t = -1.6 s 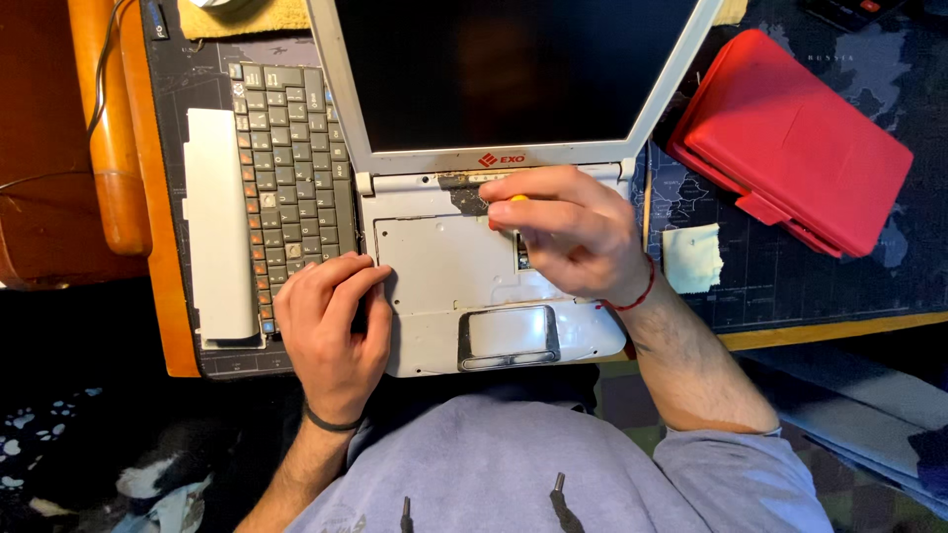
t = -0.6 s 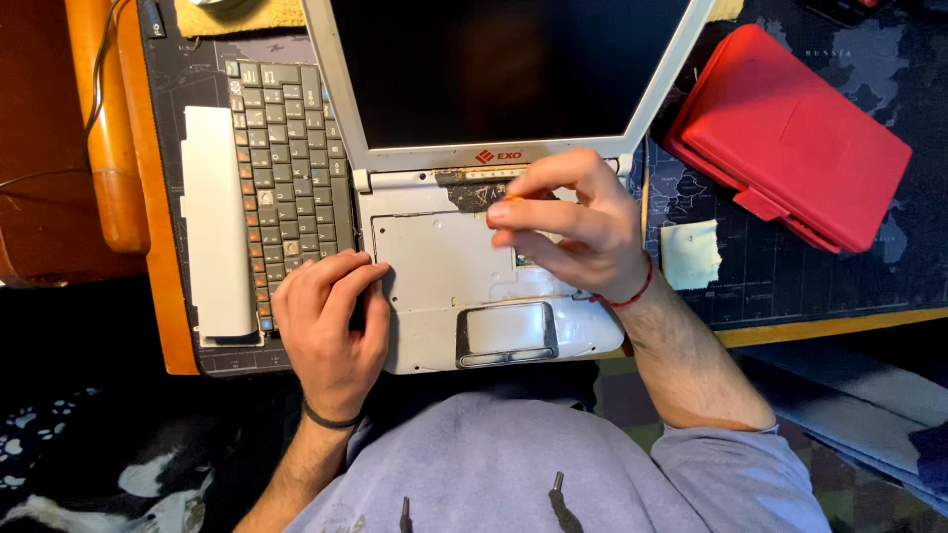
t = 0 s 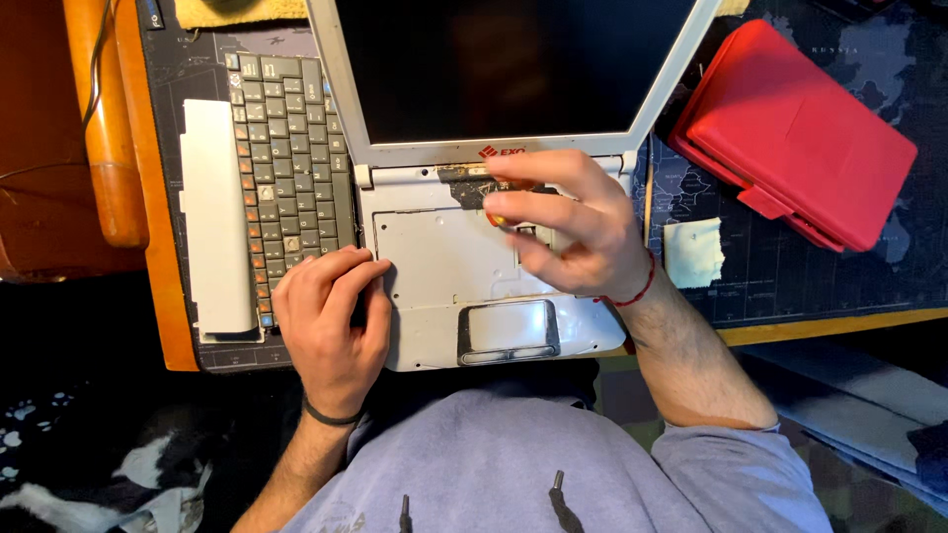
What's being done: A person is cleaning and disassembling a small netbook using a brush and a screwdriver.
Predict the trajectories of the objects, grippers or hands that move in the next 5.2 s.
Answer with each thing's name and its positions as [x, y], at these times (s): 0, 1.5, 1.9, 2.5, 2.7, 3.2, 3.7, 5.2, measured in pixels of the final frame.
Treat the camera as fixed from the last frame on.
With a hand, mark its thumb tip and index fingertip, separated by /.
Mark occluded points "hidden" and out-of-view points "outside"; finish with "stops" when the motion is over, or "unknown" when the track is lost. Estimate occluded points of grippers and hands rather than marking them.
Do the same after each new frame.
red and yellow screwdriver: [496, 218] [505, 209] [506, 206] [505, 206] [503, 207] [505, 207] [525, 193] [781, 244]
right hand: [508, 229]/[488, 202] [510, 217]/[502, 188] [512, 215]/[504, 184] [513, 216]/[504, 183] [512, 219]/[501, 186] [513, 214]/[504, 182] [528, 202]/[531, 158] [781, 247]/[811, 216]

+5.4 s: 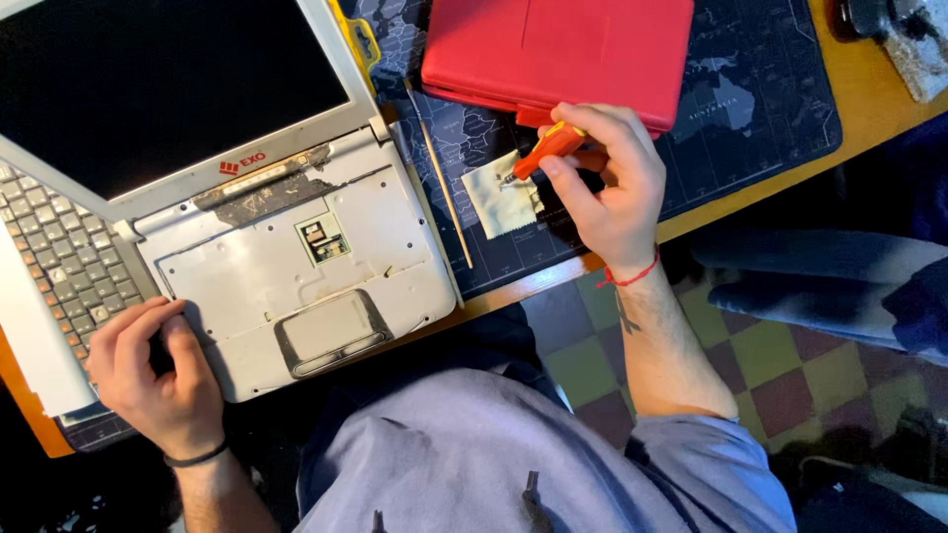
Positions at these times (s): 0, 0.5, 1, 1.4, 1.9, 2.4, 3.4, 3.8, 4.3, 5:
red and yellow screwdriver: [545, 151] [539, 153] [494, 153] [375, 129] [352, 115] [366, 130] [348, 145] [341, 148] [351, 151] [356, 144]
right hand: [549, 154]/[560, 113] [544, 157]/[558, 114] [512, 156]/[532, 108] [378, 142]/[379, 71] [364, 121]/[340, 78] [380, 147]/[363, 101] [363, 189]/[340, 152] [367, 144]/[334, 141] [370, 202]/[341, 164] [388, 149]/[349, 150]

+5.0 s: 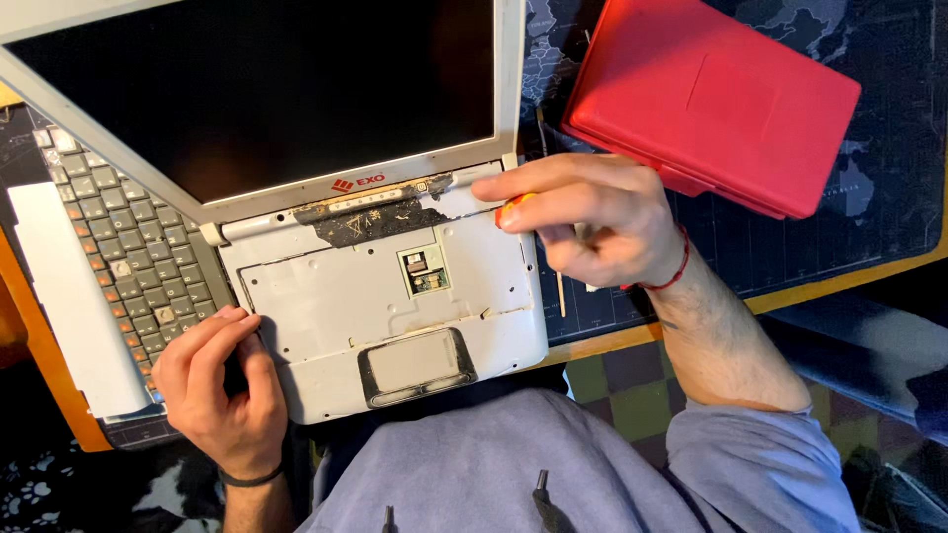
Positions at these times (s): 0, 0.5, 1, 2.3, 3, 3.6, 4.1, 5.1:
red and yellow screwdriver: [512, 209] [511, 211] [516, 211] [513, 215] [513, 219] [508, 231] [512, 235] [523, 207]
right hand: [539, 214]/[512, 221] [515, 249]/[503, 225] [510, 249]/[509, 222] [517, 239]/[520, 226] [512, 266]/[516, 224] [529, 227]/[513, 228] [526, 231]/[502, 226] [527, 223]/[506, 226]

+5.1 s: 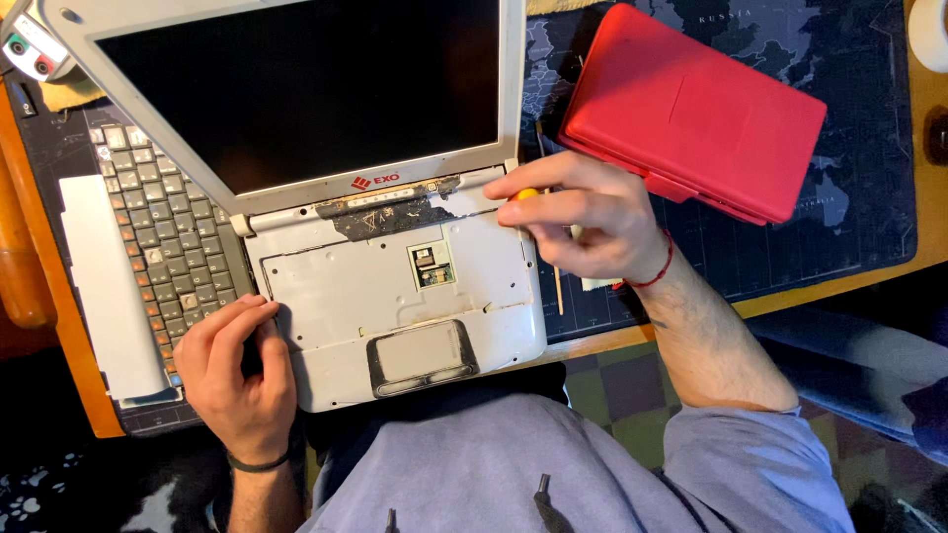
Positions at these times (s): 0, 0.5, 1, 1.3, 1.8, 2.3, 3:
red and yellow screwdriver: [523, 198] [516, 221] [524, 207] [518, 207] [524, 201] [514, 214] [521, 196]
right hand: [526, 214]/[508, 214] [530, 214]/[504, 211] [508, 240]/[505, 222] [510, 242]/[499, 221] [510, 229]/[501, 213] [521, 213]/[507, 196] [513, 218]/[499, 208]

